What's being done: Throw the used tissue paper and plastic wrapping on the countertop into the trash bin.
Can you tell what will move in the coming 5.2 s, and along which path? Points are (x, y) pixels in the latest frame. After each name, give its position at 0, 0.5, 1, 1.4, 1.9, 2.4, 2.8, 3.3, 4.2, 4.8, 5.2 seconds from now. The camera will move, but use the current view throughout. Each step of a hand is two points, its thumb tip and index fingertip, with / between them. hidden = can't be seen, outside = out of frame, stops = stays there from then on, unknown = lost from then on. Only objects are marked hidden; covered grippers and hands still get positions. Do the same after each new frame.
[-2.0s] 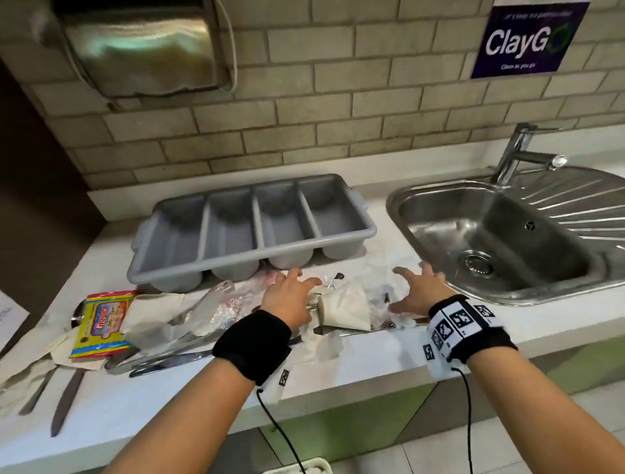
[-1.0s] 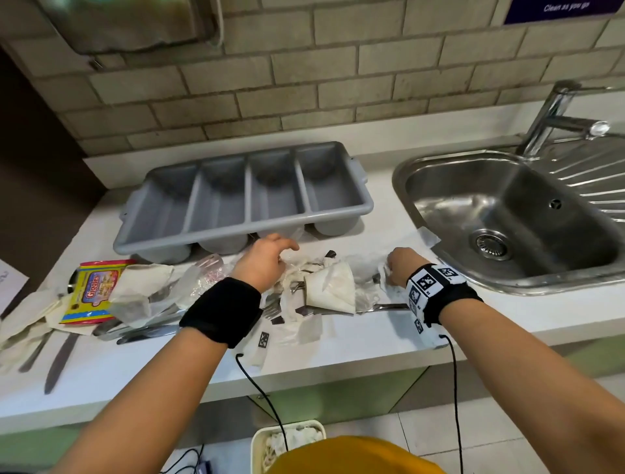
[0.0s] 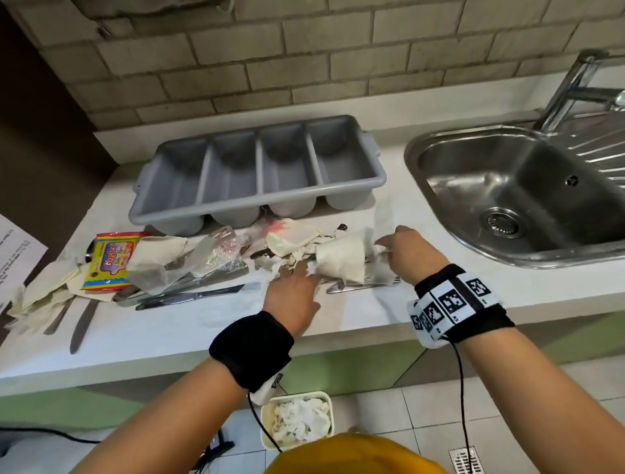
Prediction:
clear plastic wrapper: (295, 293) (277, 288) (229, 200) (187, 282) (254, 401) (290, 418) (293, 415) (290, 410) hidden hidden hidden
translucent wrapper with white tissue: (381, 239) (374, 268) (382, 229) (312, 331) (304, 402) (312, 406) (309, 407) (299, 420) stops
left hand: (316, 303)/(315, 277) (280, 260)/(285, 260) (235, 226)/(223, 193) (216, 308)/(198, 301) (267, 425)/(268, 418) (288, 424)/(289, 425) (291, 419)/(296, 419) (287, 429)/(287, 415) (292, 431)/(297, 426) (248, 401)/(261, 386) (226, 326)/(238, 310)
right hand: (392, 246)/(378, 240) (383, 264)/(385, 265) (396, 242)/(387, 235) (331, 350)/(316, 337) (313, 430)/(301, 420) (311, 417)/(303, 415) (310, 413)/(312, 408) (300, 425)/(313, 412) (325, 468)/(327, 453) (300, 419)/(302, 388) (298, 365)/(303, 339)

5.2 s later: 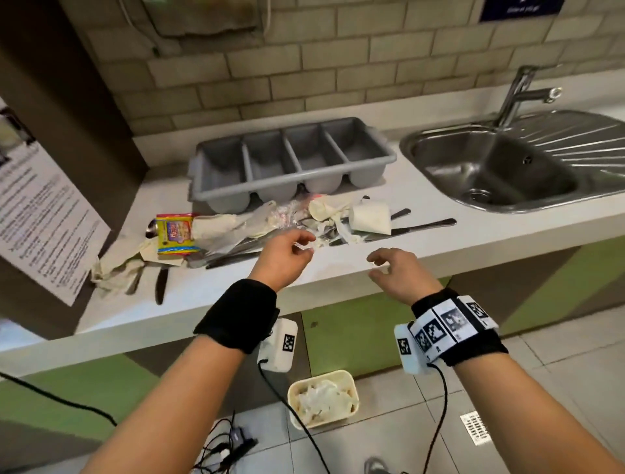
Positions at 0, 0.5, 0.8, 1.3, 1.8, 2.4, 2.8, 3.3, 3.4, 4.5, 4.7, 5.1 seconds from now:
white paper cup: (370, 217) (367, 215) (366, 216) (365, 214) (371, 195) (367, 291) (370, 362) (349, 390) (346, 390) (333, 388) stops
flattened cream paper cup: (327, 207) (337, 203) (335, 201) (334, 199) (326, 174) (313, 300) (315, 377) (321, 393) (321, 390) (318, 400) stops
left hand: (311, 248)/(316, 239) (335, 203)/(329, 192) (336, 212)/(326, 198) (334, 210)/(325, 199) (323, 191)/(319, 182) (304, 326)/(303, 307) (312, 393)/(306, 385) (322, 404)/(313, 400) (322, 403)/(313, 399) outside (287, 459)/(296, 463) (276, 335)/(284, 329)
right hand: (370, 270)/(367, 257) (382, 220)/(373, 198) (381, 227)/(367, 195) (382, 225)/(367, 196) (385, 205)/(379, 182) (372, 310)/(383, 282) (378, 373)/(383, 354) (358, 397)/(353, 389) (356, 396)/(350, 389) (369, 436)/(363, 433) (358, 409)/(347, 416) (325, 301)/(318, 289)

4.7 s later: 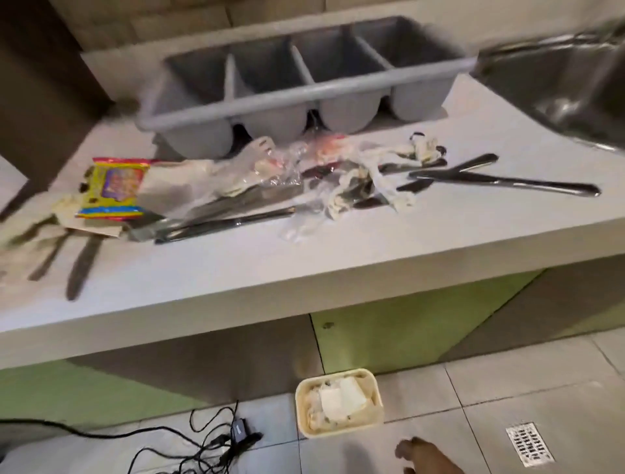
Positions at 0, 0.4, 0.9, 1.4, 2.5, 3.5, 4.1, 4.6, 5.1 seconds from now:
clear and pink plastic wrapping: (273, 164) (273, 164) (273, 164) (243, 167) (229, 106) (367, 353) (348, 388) (339, 393) (341, 396)
left hand: outside (251, 374)/(267, 361) (194, 184)/(194, 168) (188, 181)/(197, 172) (100, 115)/(119, 98) (321, 380)/(325, 375) (319, 397)/(323, 393) (323, 413)/(322, 404) (321, 413)/(324, 404)
right hand: (389, 453)/(372, 463) (347, 313)/(335, 288) (313, 173)/(301, 157) (245, 195)/(252, 127) (284, 90)/(272, 89) (414, 380)/(408, 373) (372, 393)/(364, 390) (345, 414)/(348, 394) (362, 419)/(360, 389)

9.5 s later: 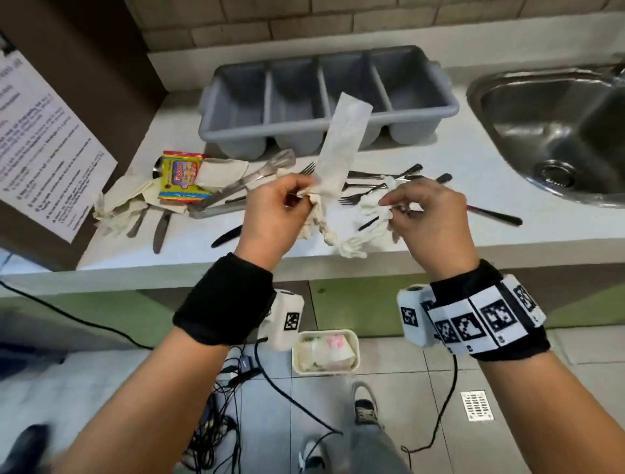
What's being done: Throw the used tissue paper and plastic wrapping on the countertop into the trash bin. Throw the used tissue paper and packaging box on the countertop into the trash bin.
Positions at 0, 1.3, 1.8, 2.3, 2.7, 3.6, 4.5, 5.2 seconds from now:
twisted tissue with paper strip: (330, 176) (324, 343) (324, 351) stops
torn white tissue strip: (369, 223) (343, 343) (344, 346) (343, 355) (343, 355) (343, 355) hidden hidden
flattened paper cup: (221, 174) hidden hidden hidden hidden hidden (226, 167) (202, 161)
folded paper cup: (270, 179) (270, 179) (270, 179) (270, 179) (270, 179) (270, 179) (259, 176) (251, 163)
left hand: (309, 200)/(319, 181) (313, 348)/(314, 344) (317, 353)/(316, 345) (322, 345)/(327, 341) (336, 323)/(343, 321) (240, 179)/(247, 171) (227, 178)/(213, 163) (177, 153)/(173, 142)
right hand: (397, 213)/(378, 200) (340, 345)/(341, 339) (336, 356)/(342, 341) (355, 363)/(350, 352) (358, 336)/(349, 326) (310, 215)/(303, 207) (277, 188)/(261, 184) (272, 164)/(255, 162)

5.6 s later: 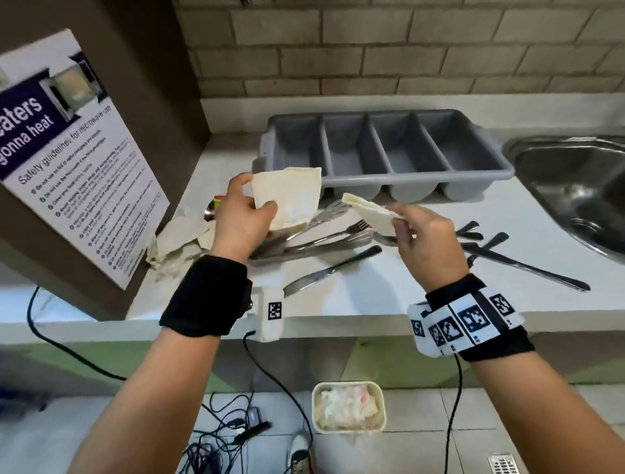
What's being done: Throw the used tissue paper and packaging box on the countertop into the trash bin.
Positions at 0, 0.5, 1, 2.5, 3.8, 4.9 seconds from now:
flattened paper cup: (288, 195) (382, 344) (339, 400) (333, 403) stops
folded paper cup: (371, 213) (452, 338) (392, 407) (358, 402) stops
yellow snack packet: (219, 203) (219, 203) hidden hidden (219, 219) (208, 180)
crumpled cream tissue: (178, 244) (178, 244) hidden hidden (175, 238) (186, 231)
left hand: (269, 202)/(252, 172) (376, 362)/(377, 344) (338, 404)/(339, 393) (381, 393)/(387, 384) (194, 242)/(185, 219) (193, 236)/(194, 208)
right hand: (399, 220)/(387, 206) (481, 356)/(471, 345) (411, 419)/(399, 405) (399, 408)/(389, 389) (251, 246)/(250, 231) (244, 224)/(222, 201)

